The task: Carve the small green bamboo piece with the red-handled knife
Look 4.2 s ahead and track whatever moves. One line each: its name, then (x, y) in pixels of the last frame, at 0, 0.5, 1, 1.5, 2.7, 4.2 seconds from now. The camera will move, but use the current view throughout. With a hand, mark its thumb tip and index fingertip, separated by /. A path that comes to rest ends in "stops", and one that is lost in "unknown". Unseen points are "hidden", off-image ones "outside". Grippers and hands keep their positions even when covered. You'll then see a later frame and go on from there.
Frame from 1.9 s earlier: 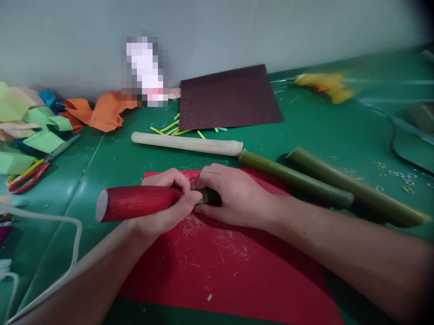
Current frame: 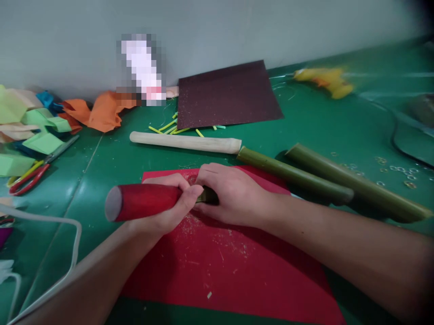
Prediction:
red-handled carving knife: (152, 200) (139, 184) (153, 187) (146, 187) (141, 179) (135, 194)
small carved green bamboo piece: (205, 195) (197, 197) (204, 196) (195, 195) stops
left hand: (199, 187)/(189, 204) (187, 171)/(181, 193) (195, 183)/(189, 197) (189, 167)/(184, 182) (187, 164)/(181, 183) (183, 171)/(179, 190)
right hand: (195, 204)/(200, 195) (195, 205)/(194, 192) (193, 203)/(199, 193) (196, 203)/(198, 191) (196, 204)/(196, 190) (206, 199)/(208, 189)

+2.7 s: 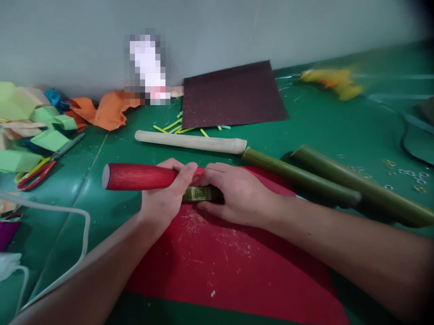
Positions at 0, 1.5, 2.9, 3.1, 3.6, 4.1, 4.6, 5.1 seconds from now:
red-handled carving knife: (148, 177) (141, 192) (160, 187) (161, 187) (147, 183) (158, 186) (158, 184) (162, 185)
small carved green bamboo piece: (199, 194) (201, 192) (211, 200) (212, 200) (203, 196) (209, 198) stops
left hand: (192, 163)/(186, 182) (189, 171)/(185, 189) (208, 187)/(198, 198) (211, 188)/(199, 198) (200, 174)/(191, 193) (207, 184)/(197, 198) (211, 183)/(193, 200) (208, 184)/(200, 196)
right hand: (200, 203)/(200, 190) (210, 198)/(213, 188) (198, 209)/(203, 196) stops

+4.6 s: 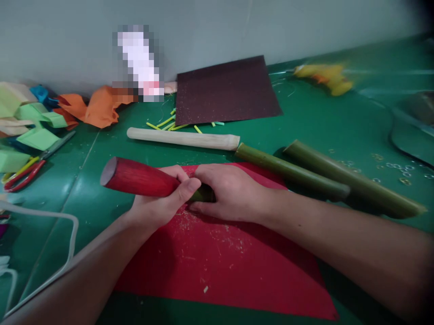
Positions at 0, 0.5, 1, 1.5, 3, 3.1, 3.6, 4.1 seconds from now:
red-handled carving knife: (148, 181) (152, 182) (156, 189) (154, 191) (150, 181) (151, 181) (152, 186) (142, 179)
left hand: (202, 179)/(185, 197) (200, 180)/(192, 193) (198, 182)/(190, 195) (199, 180)/(190, 193) (198, 176)/(186, 194) (198, 176)/(186, 194) (198, 179)/(190, 194) (193, 171)/(182, 191)

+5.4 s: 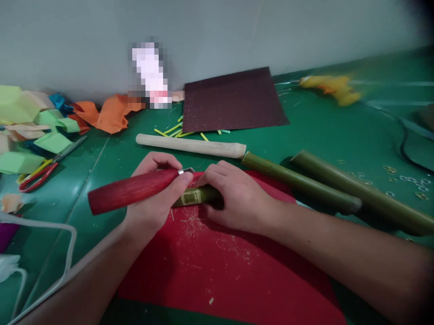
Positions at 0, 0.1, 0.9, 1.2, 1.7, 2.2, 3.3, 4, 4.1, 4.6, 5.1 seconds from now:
red-handled carving knife: hidden hidden (138, 173) (152, 189) (157, 198) (158, 194) (156, 194) (152, 187) (151, 186) (157, 193) (152, 182)
small carved green bamboo piece: (197, 196) (194, 199) (193, 208) (195, 209) (203, 203) (202, 204) (201, 203) (198, 204) (197, 204) (200, 205) (196, 203)
right hand: (207, 203)/(202, 191) (210, 201)/(201, 188) (201, 210)/(199, 193) (201, 211)/(198, 194) (197, 216)/(197, 195) (198, 214)/(201, 195) (197, 213)/(200, 192) stops

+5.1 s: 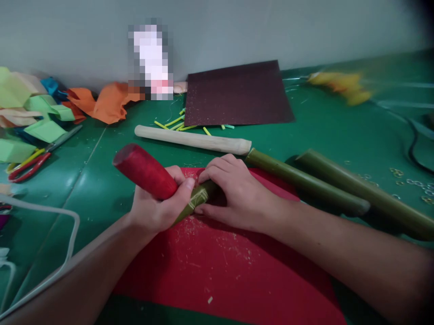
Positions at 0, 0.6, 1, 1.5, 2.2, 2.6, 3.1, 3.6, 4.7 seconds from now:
red-handled carving knife: (152, 176) (144, 171) (156, 176) (167, 166) (163, 165) (167, 165) (160, 162) (160, 168) (164, 173)
small carved green bamboo piece: (197, 200) (196, 197) (200, 198) (204, 199) (201, 198) (203, 198) (201, 195) (203, 196) (206, 197)
left hand: (189, 179)/(184, 196) (183, 171)/(181, 189) (190, 179)/(185, 195) (206, 187)/(188, 197) (199, 182)/(183, 196) (200, 182)/(186, 192) (195, 173)/(186, 182) (199, 180)/(186, 197) (203, 186)/(186, 201)
right hand: (196, 208)/(201, 188) (199, 208)/(203, 197) (197, 206)/(200, 196) (197, 207)/(202, 198) (197, 206)/(199, 195) (197, 207)/(200, 196) (198, 204)/(198, 194) (197, 206)/(197, 195) (198, 205)/(201, 196)

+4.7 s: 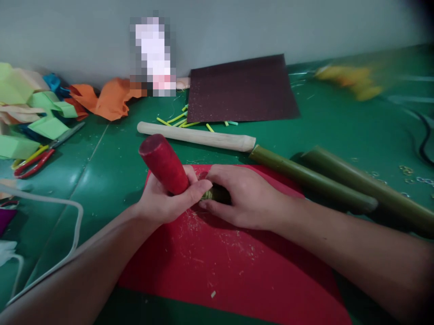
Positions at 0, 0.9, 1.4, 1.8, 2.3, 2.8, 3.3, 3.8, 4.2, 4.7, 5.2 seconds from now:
red-handled carving knife: (168, 169) (169, 167) (165, 165) (164, 170) (159, 170) (152, 159) (171, 162) (157, 166) (164, 162) (162, 164) (159, 167)
left hand: (208, 182)/(190, 197) (208, 180)/(192, 194) (207, 177)/(191, 195) (206, 178)/(197, 191) (202, 172)/(196, 183) (193, 160)/(184, 182) (208, 175)/(195, 188) (199, 171)/(190, 192) (203, 172)/(193, 187) (205, 174)/(191, 192) (203, 170)/(194, 186)

